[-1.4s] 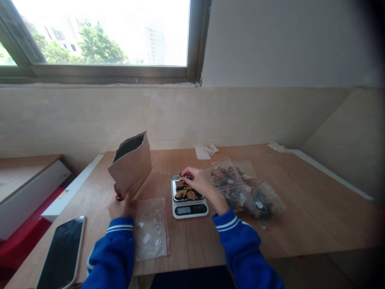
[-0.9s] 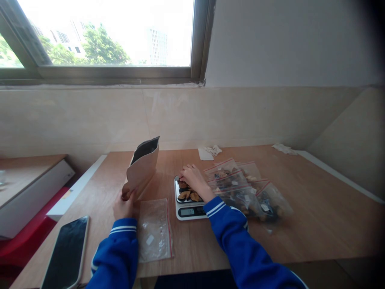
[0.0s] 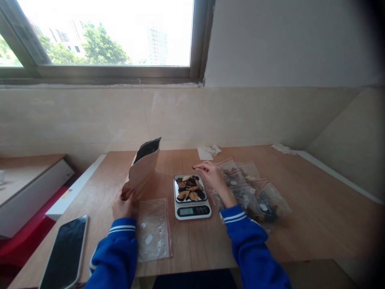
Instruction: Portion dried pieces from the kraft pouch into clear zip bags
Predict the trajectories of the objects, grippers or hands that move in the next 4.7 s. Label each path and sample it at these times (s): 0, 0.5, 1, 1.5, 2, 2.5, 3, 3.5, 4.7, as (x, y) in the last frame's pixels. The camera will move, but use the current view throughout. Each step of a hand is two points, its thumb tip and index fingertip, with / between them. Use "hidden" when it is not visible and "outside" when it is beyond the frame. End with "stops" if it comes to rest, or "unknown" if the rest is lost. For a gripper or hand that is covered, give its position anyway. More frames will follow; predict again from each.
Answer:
kraft paper pouch: (143, 168) (144, 171) (144, 169) (151, 174) (155, 181) (135, 167) (138, 167) stops
left hand: (135, 189)/(129, 188) (132, 190)/(125, 187) (137, 189)/(130, 187) (134, 193)/(131, 184) (138, 193)/(134, 183) (140, 188)/(126, 183) (141, 191)/(126, 183) (157, 222)/(155, 207) (160, 222)/(163, 216)
right hand: (198, 168)/(195, 169) (207, 182)/(203, 183) (205, 182)/(199, 180) (203, 167)/(195, 165) (180, 172)/(177, 176) (209, 178)/(203, 176) (219, 195)/(217, 183) (204, 222)/(194, 215) (177, 234)/(172, 226)

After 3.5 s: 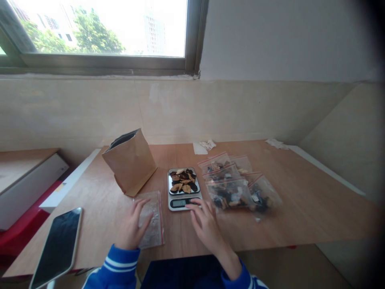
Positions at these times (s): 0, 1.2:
left hand: (149, 214)/(148, 200) (153, 214)/(156, 209)
right hand: (195, 213)/(185, 207) (168, 225)/(164, 217)

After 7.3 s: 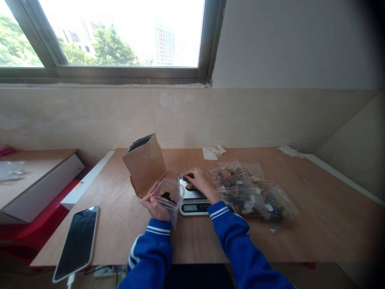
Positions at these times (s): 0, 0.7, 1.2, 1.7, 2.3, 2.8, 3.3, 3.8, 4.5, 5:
clear zip bag with red seal: (166, 200) (165, 200) (166, 200) (168, 203) (169, 206) (181, 206) (185, 215) (190, 218) (194, 218) (197, 219)
bunch of dried brown pieces: (167, 197) (167, 196) (167, 196) (168, 199) (169, 203) (182, 211) (185, 222) (190, 224) (194, 221) (197, 223)
left hand: (151, 198)/(153, 197) (149, 197)/(150, 197) (149, 197)/(150, 196) (153, 203)/(154, 200) (153, 209)/(153, 205) (163, 200)/(159, 198) (168, 201)/(167, 200) (167, 205)/(170, 206) (170, 207)/(171, 205) (174, 208)/(174, 205)
right hand: (186, 176)/(185, 177) (175, 177)/(170, 175) (190, 185)/(187, 186) (173, 194)/(166, 195) (184, 198)/(186, 188) (191, 209)/(191, 204) (205, 214)/(194, 213) (212, 208)/(203, 210) (217, 209)/(210, 205) (221, 208)/(215, 206)

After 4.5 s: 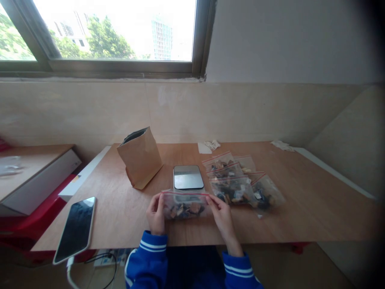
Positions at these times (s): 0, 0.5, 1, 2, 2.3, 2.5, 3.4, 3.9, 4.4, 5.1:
clear zip bag with red seal: (186, 206) (189, 207) (189, 209) (189, 209) (189, 210) (189, 209) (188, 211) (186, 213) (186, 214) (184, 215)
bunch of dried brown pieces: (186, 210) (189, 211) (190, 211) (189, 212) (190, 212) (189, 212) (188, 214) (187, 218) (186, 219) (184, 220)
left hand: (163, 196)/(165, 195) (167, 198)/(168, 196) (170, 198)/(170, 199) (176, 199)/(175, 197) (175, 199)/(176, 197) (175, 200)/(174, 198) (177, 202)/(176, 199) (181, 205)/(182, 203) (184, 207)/(184, 206) (186, 208)/(186, 207)
right hand: (208, 197)/(202, 195) (212, 197)/(206, 195) (212, 198)/(207, 197) (205, 200)/(202, 196) (206, 200)/(204, 199) (205, 200)/(203, 199) (201, 202)/(199, 200) (195, 205)/(194, 201) (194, 209)/(189, 202) (188, 207)/(187, 205)

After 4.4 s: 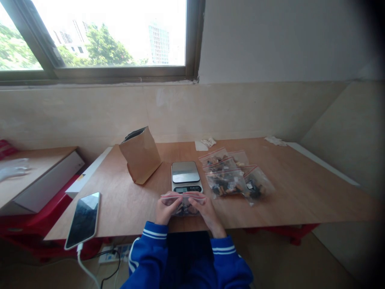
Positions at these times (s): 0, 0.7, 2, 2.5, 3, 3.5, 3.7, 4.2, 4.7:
kraft paper pouch: (140, 156) (140, 156) hidden (151, 154) stops
clear zip bag with red seal: (184, 205) (182, 205) (230, 194) (226, 197) (226, 197) (226, 197) (226, 197) (227, 189) (163, 181)
bunch of dried brown pieces: (184, 209) (182, 210) (231, 201) (225, 203) (225, 203) (225, 203) (225, 203) (228, 195) hidden
right hand: (190, 199)/(187, 193) (185, 198)/(184, 196) (243, 181)/(245, 179) (236, 188)/(233, 181) (238, 190)/(234, 179) (235, 189)/(232, 180) (233, 189)/(229, 183) (235, 185)/(234, 186) (165, 185)/(162, 186)

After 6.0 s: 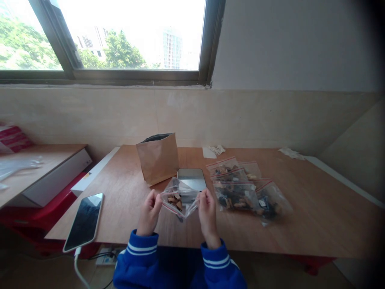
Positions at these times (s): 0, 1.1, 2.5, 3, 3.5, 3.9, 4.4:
clear zip bag with red seal: (179, 201) (175, 199) (170, 197) (170, 198) (168, 198) stops
bunch of dried brown pieces: (176, 203) (177, 205) (170, 197) (169, 198) (167, 184) (170, 180) (171, 180)
left hand: (165, 195)/(161, 205) (163, 187)/(171, 182) (161, 190)/(167, 186) (159, 190)/(166, 185) (158, 192)/(166, 185) stops
right hand: (197, 192)/(198, 203) (170, 187)/(164, 188) (165, 193)/(159, 192) (166, 208)/(162, 201) (165, 190)/(160, 183) (167, 186)/(164, 178) (168, 185)/(166, 177)

